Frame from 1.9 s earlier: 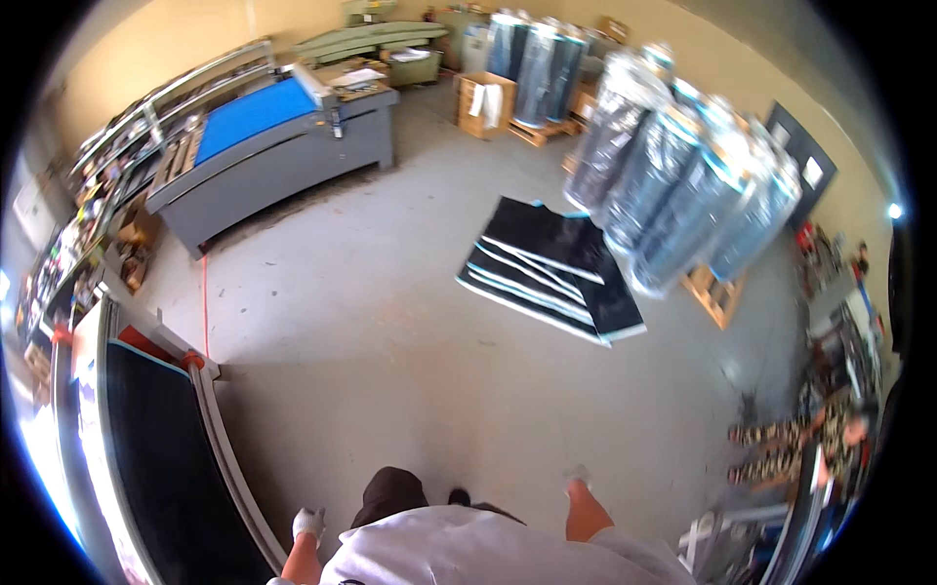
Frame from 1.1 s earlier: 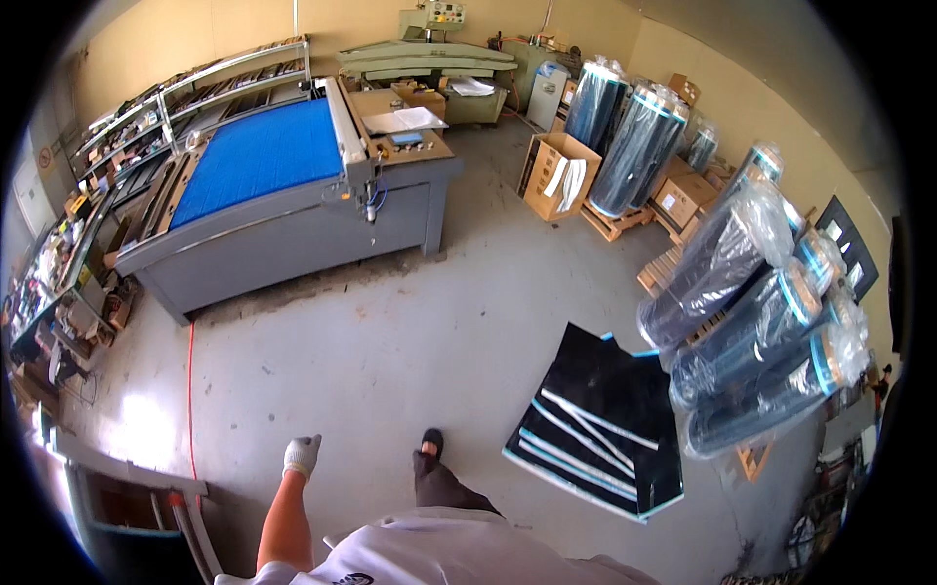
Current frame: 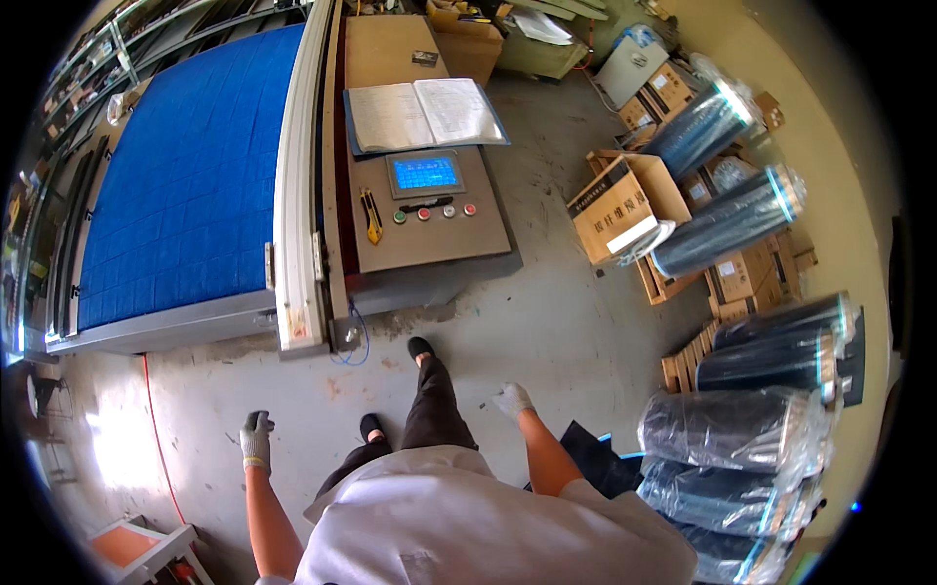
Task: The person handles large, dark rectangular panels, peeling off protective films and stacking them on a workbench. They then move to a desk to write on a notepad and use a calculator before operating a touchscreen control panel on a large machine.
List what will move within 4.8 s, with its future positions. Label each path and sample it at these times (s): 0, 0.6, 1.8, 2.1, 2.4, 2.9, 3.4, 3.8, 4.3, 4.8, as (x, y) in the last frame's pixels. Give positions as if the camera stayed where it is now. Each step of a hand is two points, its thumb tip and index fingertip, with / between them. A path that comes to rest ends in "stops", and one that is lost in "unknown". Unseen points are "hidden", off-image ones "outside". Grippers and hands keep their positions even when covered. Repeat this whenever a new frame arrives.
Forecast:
left hand: (265, 419)/(269, 420) (360, 509)/(366, 513) (354, 496)/(364, 502) (355, 496)/(365, 502) (358, 496)/(367, 502) (363, 499)/(373, 504) (380, 514)/(389, 517) (406, 542)/(411, 543) outside outside
right hand: (491, 395)/(496, 391) (487, 273)/(489, 252) (487, 273)/(486, 255) (486, 274)/(486, 256) (485, 275)/(488, 256) (487, 275)/(487, 256) (470, 280)/(471, 267) (405, 347)/(411, 335) (327, 439)/(337, 429) (242, 569)/(239, 564)

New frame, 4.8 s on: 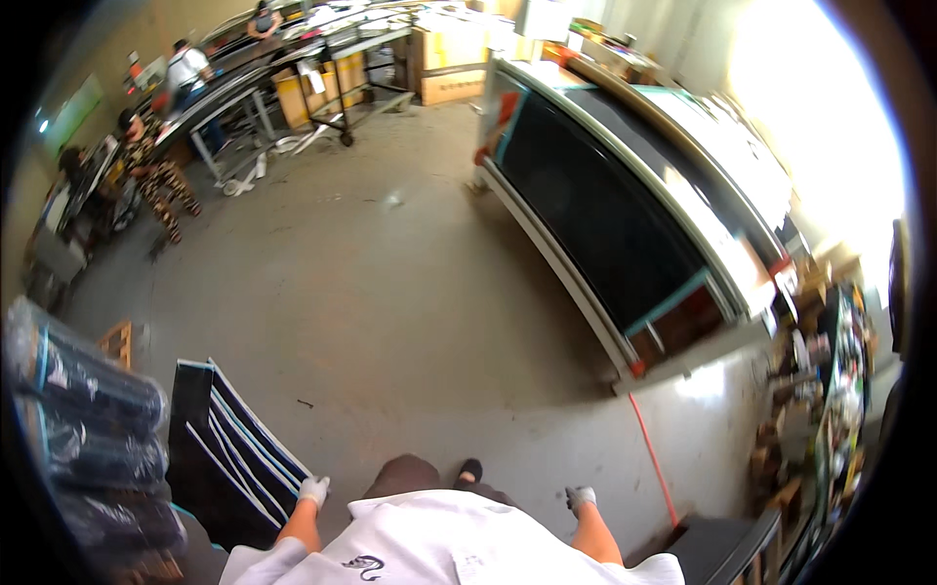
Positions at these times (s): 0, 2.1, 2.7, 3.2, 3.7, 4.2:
left hand: (324, 480)/(322, 484) (421, 71)/(420, 74) (491, 64)/(486, 65) (550, 75)/(548, 76) (558, 84)/(555, 86) (557, 90)/(555, 92)
right hand: (561, 490)/(563, 495) (485, 72)/(487, 78) (521, 59)/(521, 65) (533, 49)/(533, 51) (525, 23)/(523, 14) (523, 23)/(521, 20)

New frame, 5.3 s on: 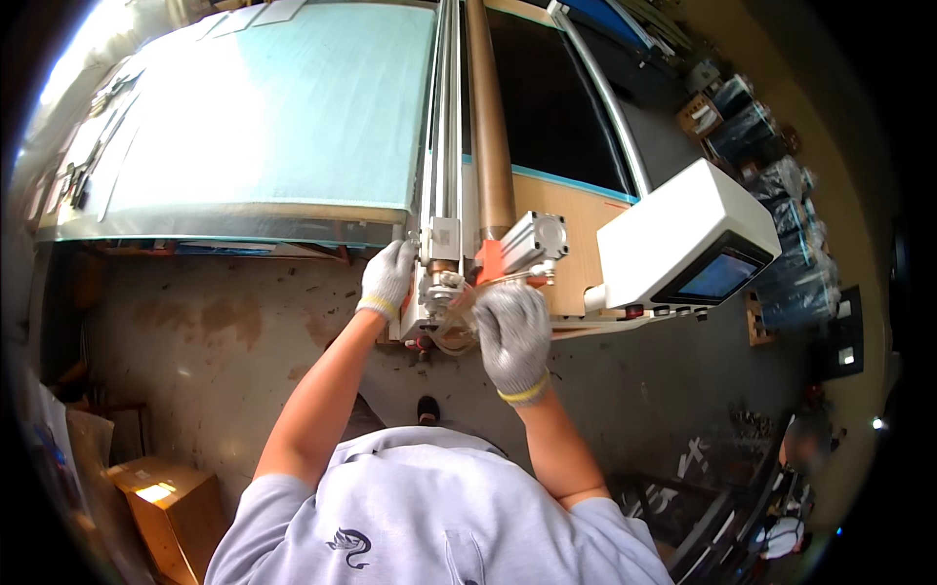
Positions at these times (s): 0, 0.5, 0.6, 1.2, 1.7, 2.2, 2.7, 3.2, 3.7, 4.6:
small steel cutter blade: hidden hidden hidden hidden hidden hidden hidden (168, 273) (113, 214) (91, 201)
left hand: (409, 250)/(407, 254) (416, 249)/(410, 277) (411, 251)/(404, 278) (439, 272)/(443, 271) (388, 261)/(404, 239) (193, 243)/(210, 213) (192, 242)/(209, 213) (157, 207)/(158, 180) (95, 200)/(96, 200) (94, 197)/(98, 205)
right hand: (483, 305)/(490, 304) (441, 245)/(450, 252) (441, 249)/(451, 255) (442, 252)/(456, 244) (432, 276)/(436, 272) (481, 282)/(478, 277) (314, 296)/(315, 293) (169, 262)/(181, 252) (110, 218)/(113, 219) (87, 202)/(90, 208)

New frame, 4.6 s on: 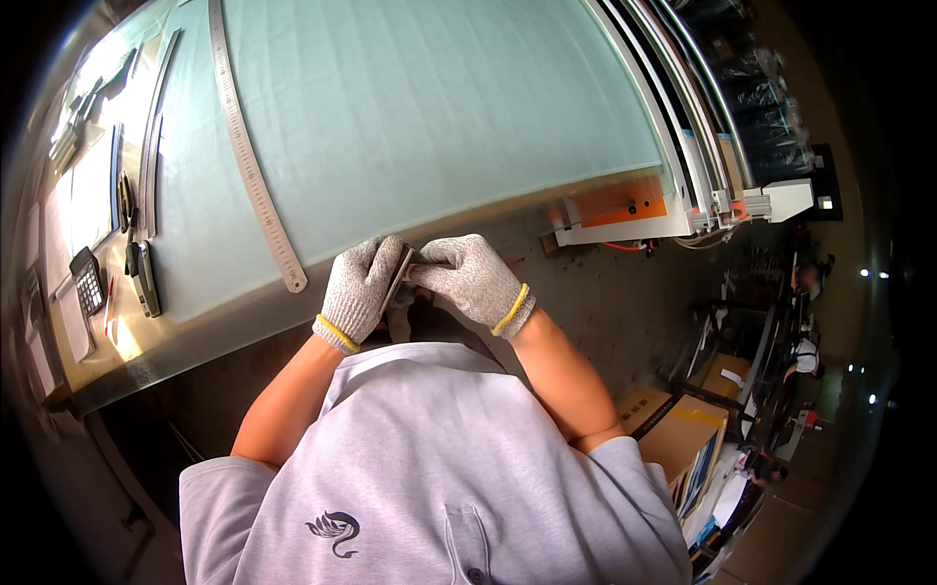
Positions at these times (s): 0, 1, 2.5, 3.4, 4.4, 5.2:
small dark metal blade snapper: (398, 278) (220, 256) (215, 305) (215, 305) (374, 291) (383, 279)
small steel cutter blade: (413, 265) (429, 261) (437, 312) (426, 327) (393, 280) (399, 273)
left hand: (404, 253)/(406, 261) (224, 242)/(207, 259) (447, 472)/(444, 477) (421, 330)/(416, 330) (383, 282)/(385, 262) (398, 257)/(403, 271)
right hand: (411, 272)/(411, 276) (442, 261)/(428, 267) (437, 315)/(418, 313) (435, 327)/(435, 329) (398, 283)/(397, 283) (401, 275)/(405, 285)

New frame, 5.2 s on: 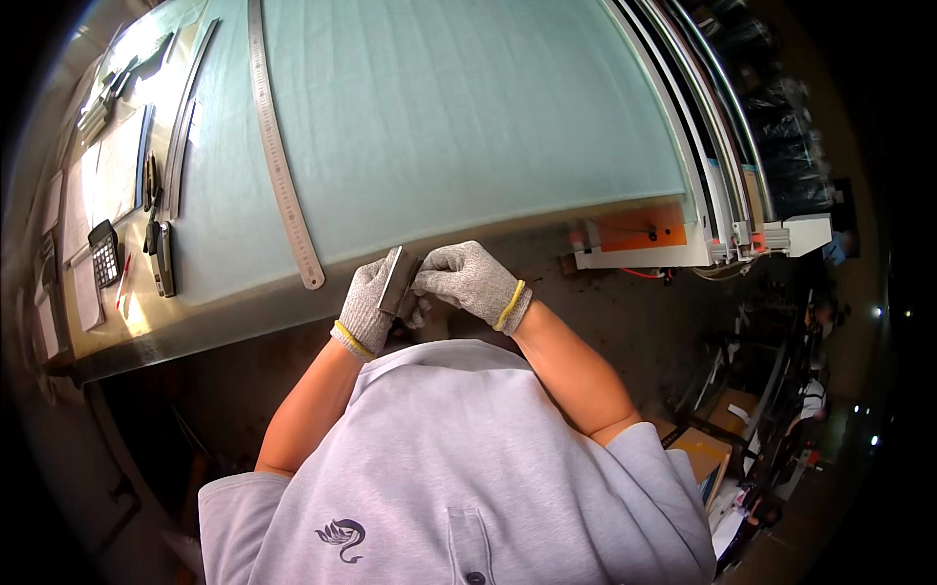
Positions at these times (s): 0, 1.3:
small dark metal blade snapper: (398, 282) (242, 239)
left hand: (415, 263)/(419, 277) (392, 309)/(387, 290)
right hand: (417, 281)/(420, 291) (487, 242)/(474, 235)

